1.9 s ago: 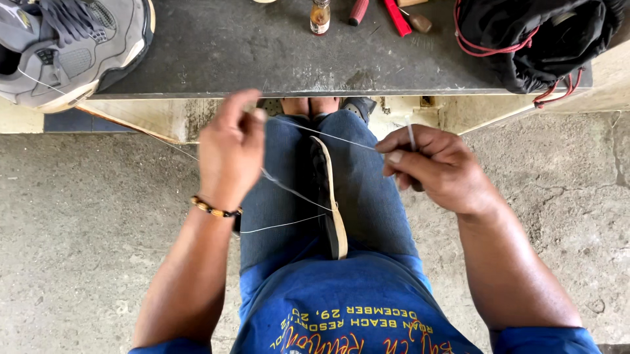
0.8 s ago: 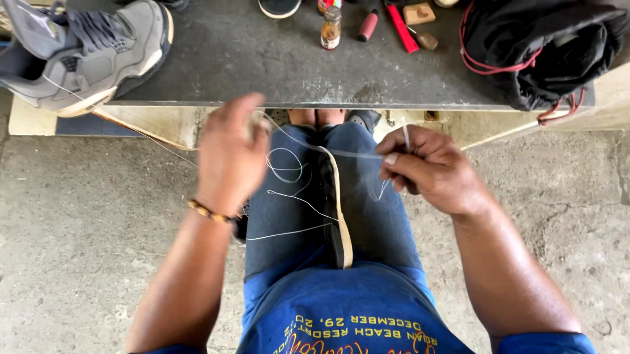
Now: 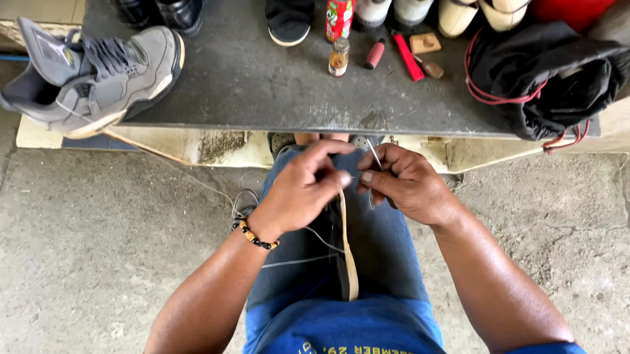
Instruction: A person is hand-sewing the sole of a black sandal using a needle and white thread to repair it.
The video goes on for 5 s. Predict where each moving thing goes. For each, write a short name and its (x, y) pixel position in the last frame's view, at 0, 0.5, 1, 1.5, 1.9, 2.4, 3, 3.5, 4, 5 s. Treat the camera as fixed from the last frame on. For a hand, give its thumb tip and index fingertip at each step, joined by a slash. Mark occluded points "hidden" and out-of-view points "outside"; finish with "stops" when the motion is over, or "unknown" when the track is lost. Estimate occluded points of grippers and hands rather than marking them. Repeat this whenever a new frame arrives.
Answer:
white thread: (352, 178) (293, 180) (295, 184) (288, 184) (286, 209) (290, 197) (286, 183) (294, 184) (295, 184) (295, 189)
wooden-handled stitching awl: (383, 175) (392, 82) stops
small glass bottle: (338, 62) (338, 62) (338, 62) (328, 114) (339, 159) (326, 142) (350, 89) (337, 74) (337, 74) (342, 81)
small metal bottle cap: (341, 45) (341, 45) (341, 45) (315, 106) (311, 120) (305, 139) (294, 125) (305, 124) (314, 119) (340, 66)
left hand: (345, 172)/(351, 146) (294, 116)/(301, 108) (310, 124)/(317, 118) (321, 107)/(309, 91) (337, 142)/(311, 139) (295, 108)/(302, 151) (280, 126)/(293, 108) (295, 119)/(306, 109) (307, 119)/(314, 111) (344, 77)/(344, 54)
right hand: (364, 174)/(362, 168) (388, 94)/(390, 76) (350, 78)/(365, 52) (322, 132)/(327, 110) (321, 183)/(322, 160) (322, 159)/(331, 123) (336, 99)/(353, 79) (331, 94)/(349, 48) (336, 140)/(318, 121) (397, 139)/(389, 103)

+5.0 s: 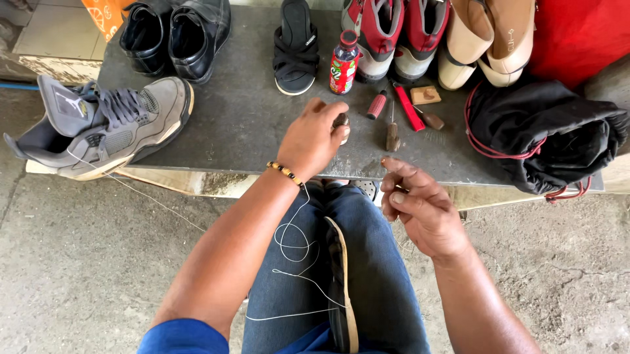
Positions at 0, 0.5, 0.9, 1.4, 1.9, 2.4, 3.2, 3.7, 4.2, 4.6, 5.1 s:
white thread: (293, 239) (293, 240) (293, 238) (292, 239) (293, 235) (301, 254) (294, 312) (289, 294) (289, 221) (296, 249) (294, 245)
small glass bottle: (342, 135) (343, 132) (343, 133) (333, 105) (331, 103) stops
small metal bottle cap: (341, 120) (343, 124) (342, 126) (333, 97) (330, 89) stops
left hand: (344, 131)/(344, 110) (345, 133)/(348, 118) (345, 137)/(350, 119) (336, 108)/(337, 90) (327, 96)/(322, 75) (343, 159)/(380, 135) (358, 277)/(424, 200) (240, 223)/(300, 157) (128, 158)/(161, 114) (147, 177)/(154, 169) (214, 197)/(222, 183)
right hand: (395, 199)/(387, 163) (390, 199)/(381, 169) (390, 194)/(379, 164) (399, 199)/(384, 164) (401, 206)/(382, 173) (362, 225)/(374, 200) (352, 256)/(357, 249) (382, 264)/(384, 264) (422, 224)/(413, 223) (417, 207)/(423, 191) (409, 202)/(408, 166)

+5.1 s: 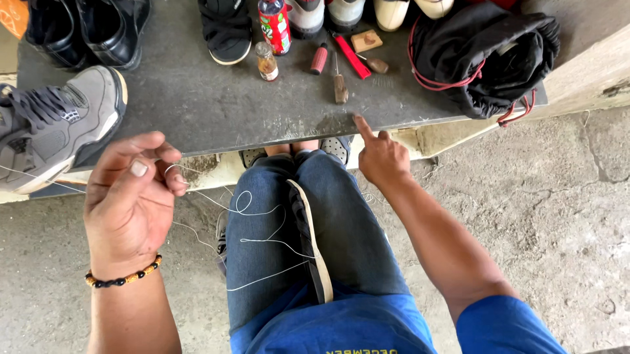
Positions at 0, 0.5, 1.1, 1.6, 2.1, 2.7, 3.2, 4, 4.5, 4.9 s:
white thread: (242, 202) (242, 207) (266, 247) (234, 189) (277, 231) (342, 198) (313, 234) (350, 233) (358, 221) (358, 221)
wooden-handled stitching awl: (340, 84) (340, 84) (340, 84) (340, 84) (340, 84) (340, 84) (340, 84) (340, 84) (340, 84) (357, 133)
left hand: (144, 166)/(148, 150) (202, 173)/(206, 145) (264, 198)/(280, 159) (63, 193)/(33, 136) (283, 187)/(291, 156) (241, 224)/(238, 208) (296, 276)/(298, 255) (236, 278)/(242, 261) (312, 243)/(317, 224) (321, 249)/(324, 227)
right hand: (367, 150)/(360, 115) (371, 180)/(367, 166) (288, 206)/(274, 202) (337, 189)/(336, 189) (333, 206)/(321, 157) (465, 178)/(484, 134) (341, 232)/(324, 203) (378, 173)/(371, 166) (335, 91)/(349, 65) (364, 141)/(356, 140)

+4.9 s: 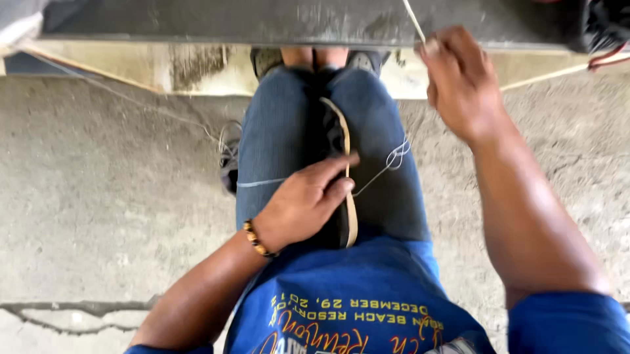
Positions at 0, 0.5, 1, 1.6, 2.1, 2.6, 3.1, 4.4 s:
white thread: (395, 157) (395, 157) (395, 157) (395, 157) (395, 157) (395, 157) (395, 157) (328, 200)
wooden-handled stitching awl: (424, 42) (377, 221) (377, 210) (365, 211) (334, 210) (327, 207) (336, 209) (334, 216)
left hand: (348, 186)/(354, 161) (332, 215)/(331, 199) (332, 214)/(330, 201) (335, 216)/(334, 204) (334, 215)/(334, 204) (331, 214)/(333, 201) (329, 213)/(330, 199) (317, 211)/(325, 205)
right hand: (434, 55)/(418, 54) (381, 223)/(364, 199) (382, 220)/(364, 201) (389, 222)/(358, 203) (378, 213)/(349, 205) (366, 210)/(352, 208) (360, 213)/(358, 215) (359, 207)/(369, 201)

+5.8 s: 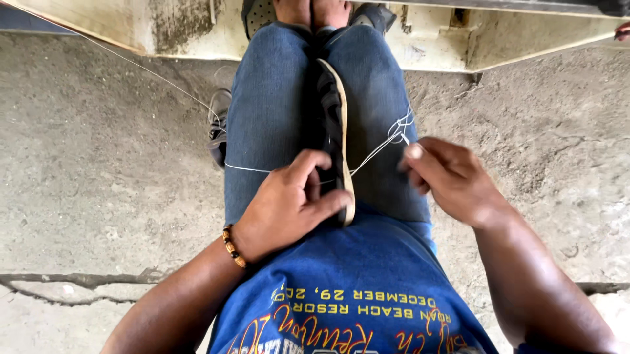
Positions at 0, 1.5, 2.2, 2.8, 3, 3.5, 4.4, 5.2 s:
black sandal with cream sole: (336, 143) (334, 144) (331, 221) (331, 221) (331, 221) (331, 221) (331, 146) (333, 143)
white thread: (379, 149) (365, 179) (405, 112) (391, 121) (377, 84) (366, 97) (343, 138) (358, 145)
wooden-handled stitching awl: (413, 152) (401, 186) (415, 178) (535, 205) (530, 196) (410, 186) (372, 172) (382, 181)
left hand: (347, 199)/(330, 164) (308, 193)/(328, 170) (404, 140)/(390, 146) (378, 168)/(382, 150) (396, 120)/(399, 122) outside (320, 186)/(321, 173) (316, 212)/(304, 214)
right hand: (410, 148)/(416, 173) (390, 185)/(383, 185) (382, 174)/(410, 181) (550, 152)/(527, 119) (535, 130)/(522, 87) (390, 141)/(388, 90) (348, 167)/(350, 131) (362, 181)/(368, 166)

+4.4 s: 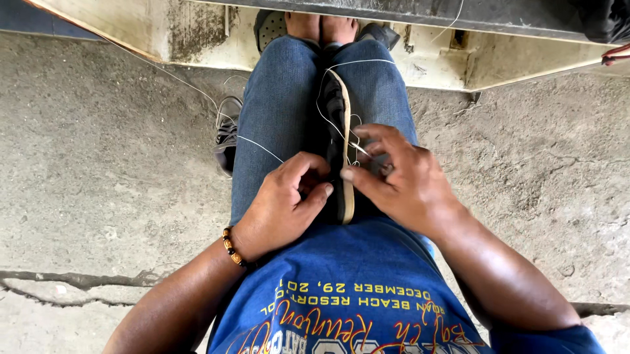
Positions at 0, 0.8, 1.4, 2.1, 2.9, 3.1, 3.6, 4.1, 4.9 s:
white thread: (349, 143) (364, 149) (365, 156) (364, 148) (401, 113) stops
wooden-handled stitching awl: (379, 165) (387, 178) (379, 184) (403, 162) outside outside outside outside hidden
red-handled awl: hidden hidden hidden hidden outside outside outside outside (389, 184)
left hand: (326, 187)/(327, 174) (323, 209)/(311, 212) (329, 191)/(320, 177) (316, 180)/(305, 180) (329, 146)/(359, 132) (326, 143)/(354, 127) (330, 142)/(355, 128) (332, 141)/(360, 128) (335, 186)/(337, 165)
right hand: (353, 169)/(356, 135) (366, 184)/(372, 170) (354, 186)/(376, 192) (389, 177)/(384, 164) outside outside outside (431, 12)/outside (383, 192)/(371, 171)

